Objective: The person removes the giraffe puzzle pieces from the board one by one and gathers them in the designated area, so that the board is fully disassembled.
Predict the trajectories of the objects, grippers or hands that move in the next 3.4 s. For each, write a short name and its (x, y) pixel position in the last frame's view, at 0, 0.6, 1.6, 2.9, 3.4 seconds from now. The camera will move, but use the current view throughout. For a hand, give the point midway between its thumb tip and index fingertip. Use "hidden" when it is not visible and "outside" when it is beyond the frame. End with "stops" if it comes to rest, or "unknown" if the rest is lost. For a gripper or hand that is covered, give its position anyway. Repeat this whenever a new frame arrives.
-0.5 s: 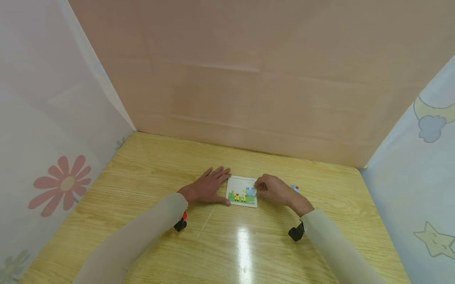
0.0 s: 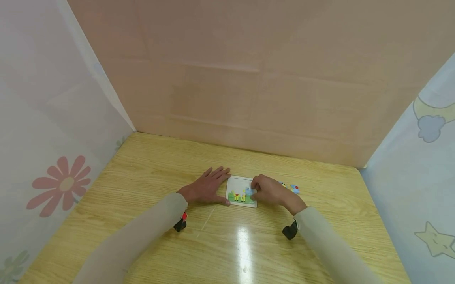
light blue sky puzzle piece: (250, 192) (250, 191) (249, 190) (282, 192) (292, 198)
right hand: (256, 196) (255, 194) (254, 192) (288, 194) (298, 201)

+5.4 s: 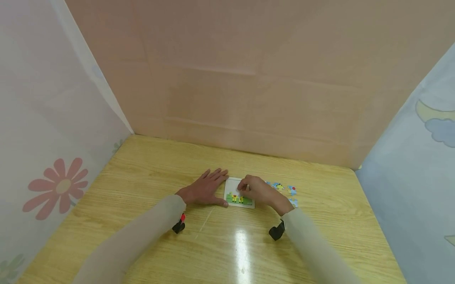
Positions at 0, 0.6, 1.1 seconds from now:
right hand: (242, 194) (232, 197) (232, 197)

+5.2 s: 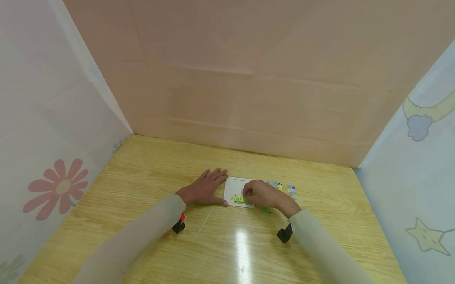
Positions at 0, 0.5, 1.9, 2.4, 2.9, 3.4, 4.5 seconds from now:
yellow giraffe legs puzzle piece: (239, 199) (239, 199) (240, 197) (254, 197) (272, 202) (281, 205) (281, 212)
right hand: (247, 200) (243, 203) (247, 197) (264, 199) (282, 204) (290, 207) (293, 209)

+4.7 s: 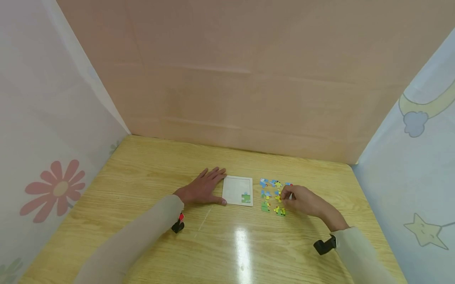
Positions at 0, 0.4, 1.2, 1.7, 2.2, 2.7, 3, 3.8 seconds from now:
green and pale blue puzzle corner piece: (246, 198) (246, 198) (246, 198) (246, 197) (246, 196) (246, 199) (249, 199) (276, 194)
right hand: (287, 203) (263, 197) (247, 198) (246, 198) (249, 197) (250, 195) (254, 195) (282, 191)

